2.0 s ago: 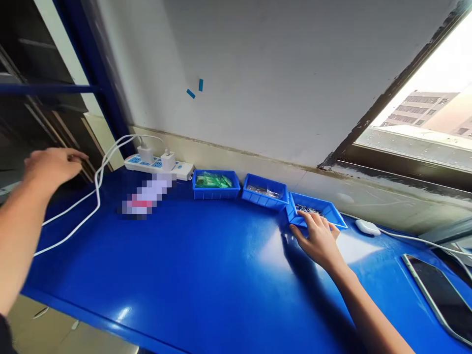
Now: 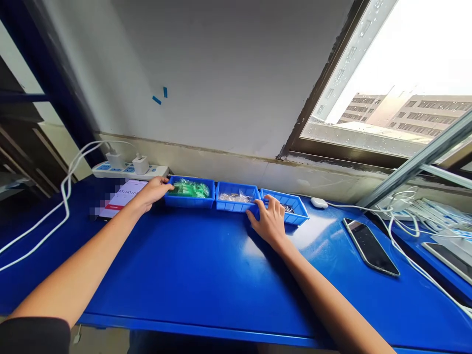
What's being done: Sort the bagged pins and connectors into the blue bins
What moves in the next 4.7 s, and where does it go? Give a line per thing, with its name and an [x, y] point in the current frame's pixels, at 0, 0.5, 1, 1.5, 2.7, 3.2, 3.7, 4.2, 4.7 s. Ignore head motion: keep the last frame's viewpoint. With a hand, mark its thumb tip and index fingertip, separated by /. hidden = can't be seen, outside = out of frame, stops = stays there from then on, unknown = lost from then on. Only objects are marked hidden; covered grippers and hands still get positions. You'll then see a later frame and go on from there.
blue plastic bin: [190, 192] [184, 214] [203, 210] [203, 214] [187, 188] [191, 190] [186, 185] stops
bunch of green connector bags: [190, 189] [184, 217] [205, 227] [205, 246] [199, 252] stops
left hand: [174, 187]/[171, 184] [164, 207]/[155, 205] [191, 231]/[186, 232] [194, 232]/[189, 218] [170, 171]/[170, 175] [178, 185]/[168, 176] [180, 186]/[174, 179] [184, 194]/[176, 180] [179, 193]/[174, 192]
right hand: [249, 210]/[254, 201] [195, 244]/[199, 219] [203, 244]/[216, 206] [218, 252]/[219, 212] [234, 259]/[212, 236] [232, 241]/[225, 232] [252, 235]/[245, 228] [252, 237]/[245, 231] [242, 241]/[236, 234]

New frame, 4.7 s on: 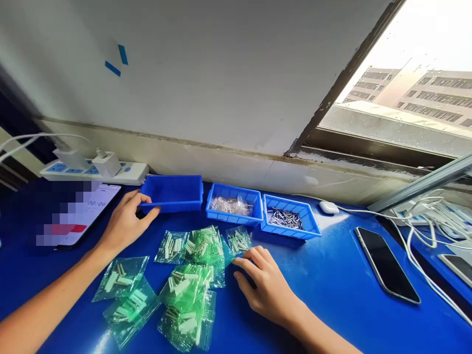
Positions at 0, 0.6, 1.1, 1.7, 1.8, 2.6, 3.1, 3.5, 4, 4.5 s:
blue plastic bin: [172, 194] [161, 198] stops
blue plastic bin: [235, 205] [230, 207] [200, 219] [227, 195] [237, 190] [225, 207] stops
blue plastic bin: [290, 218] [290, 218] [290, 218] [290, 218] [290, 218] [305, 229] [225, 224] [178, 235] [297, 199] [283, 222]
bunch of clear pin bags: [232, 206] [229, 209] [198, 243] [183, 278] stops
bunch of loose metal pins: [285, 219] [285, 219] [285, 219] [285, 219] [285, 219] [300, 227] [223, 225] [172, 241] [181, 242] [181, 242]
left hand: [157, 208]/[150, 205] [176, 249]/[185, 235] [173, 231]/[174, 215] [191, 249]/[190, 226] [194, 256]/[197, 234] [196, 267]/[199, 231] [199, 265]/[170, 204] [190, 248]/[159, 199] [194, 250]/[196, 231] [186, 257]/[193, 234]
right hand: [240, 275]/[233, 265] [247, 195]/[245, 193] [228, 234]/[222, 236] [265, 194]/[255, 192] [260, 183]/[256, 177] [323, 221]/[322, 214] [258, 197]/[248, 175] [189, 258]/[158, 260] [325, 194]/[339, 173] [303, 223]/[300, 218]

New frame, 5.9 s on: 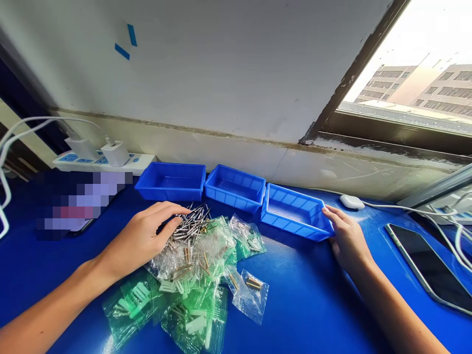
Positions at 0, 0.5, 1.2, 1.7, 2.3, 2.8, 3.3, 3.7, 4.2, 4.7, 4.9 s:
blue plastic bin: [297, 212] [297, 212] [293, 203] stops
left hand: [183, 219]/[190, 215] [179, 213]/[183, 210] [200, 196]/[207, 178] [203, 206]/[208, 185] [192, 223]/[198, 222] [201, 236]/[202, 238] [203, 235]/[211, 236] [199, 237]/[208, 227] [193, 238]/[193, 244] [213, 249]/[213, 251] [216, 251]/[215, 246]
right hand: [320, 208]/[316, 204] [325, 206]/[321, 204] [251, 207]/[254, 202] [254, 210]/[255, 209] [260, 228]/[252, 227] [224, 248]/[218, 241] [224, 249]/[216, 235] [222, 250]/[216, 245] [221, 250]/[214, 246] [224, 256]/[217, 253] [221, 258]/[215, 260]

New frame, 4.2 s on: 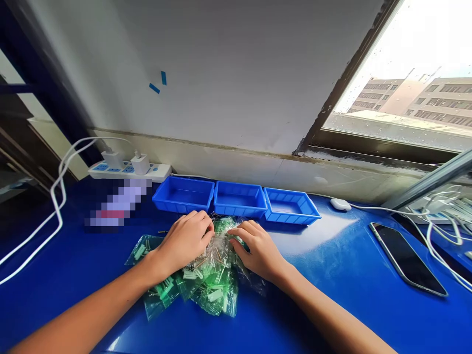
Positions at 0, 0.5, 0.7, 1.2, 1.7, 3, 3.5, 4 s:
thin metal pin: hidden [230, 236] [229, 239] [289, 189] hidden [278, 197] stops
thin metal pin: hidden hidden hidden hidden hidden [224, 235] [283, 191] [283, 191]
left hand: [210, 231]/[210, 236] [228, 236]/[228, 238] [231, 237]/[229, 234] [210, 203]/[209, 201] [208, 197]/[210, 192] [218, 229]/[214, 241] [201, 210]/[202, 211] [195, 212]/[199, 211]
right hand: [233, 239]/[227, 237] [236, 241]/[231, 240] [235, 242]/[230, 245] [298, 195]/[296, 196] [254, 207]/[258, 194] [234, 236]/[232, 237] [290, 206]/[291, 196] [276, 236]/[271, 227]

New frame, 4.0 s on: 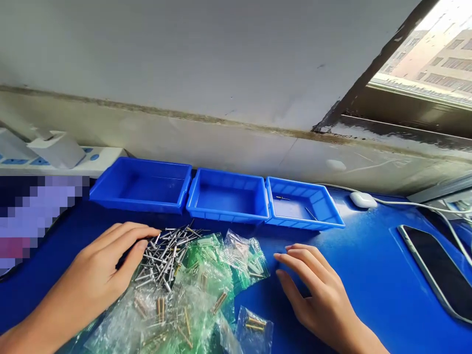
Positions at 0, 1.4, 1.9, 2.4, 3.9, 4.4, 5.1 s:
small clear bag of brass pins: [225, 334] [225, 334] [248, 319] [257, 330] [243, 343] outside outside
right hand: [281, 269]/[275, 258] [246, 353]/[240, 325] [250, 339]/[253, 349] outside/[274, 348] outside outside outside

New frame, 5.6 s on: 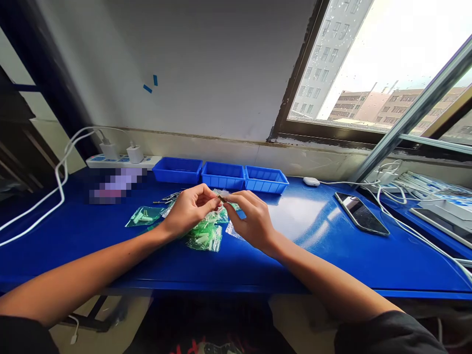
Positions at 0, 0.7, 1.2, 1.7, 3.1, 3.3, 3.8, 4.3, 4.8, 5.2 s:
small clear bag of brass pins: [222, 196] [219, 194] [216, 201] [217, 204] [223, 206] [223, 203] [224, 198] [220, 179] [225, 171] [225, 171]
left hand: [226, 201]/[216, 203] [223, 197]/[217, 198] [224, 199]/[216, 198] [222, 205]/[220, 201] [221, 213]/[220, 205] [220, 206]/[220, 203] [222, 205]/[218, 190] [211, 190]/[204, 171] [200, 192]/[200, 190] [190, 192]/[190, 194]
right hand: [226, 205]/[220, 204] [229, 199]/[221, 198] [222, 209]/[222, 202] [227, 210]/[230, 208] [235, 209]/[229, 211] [232, 208]/[228, 209] [229, 211]/[231, 196] [227, 181]/[225, 181] [238, 162]/[241, 160] [241, 187]/[241, 185]

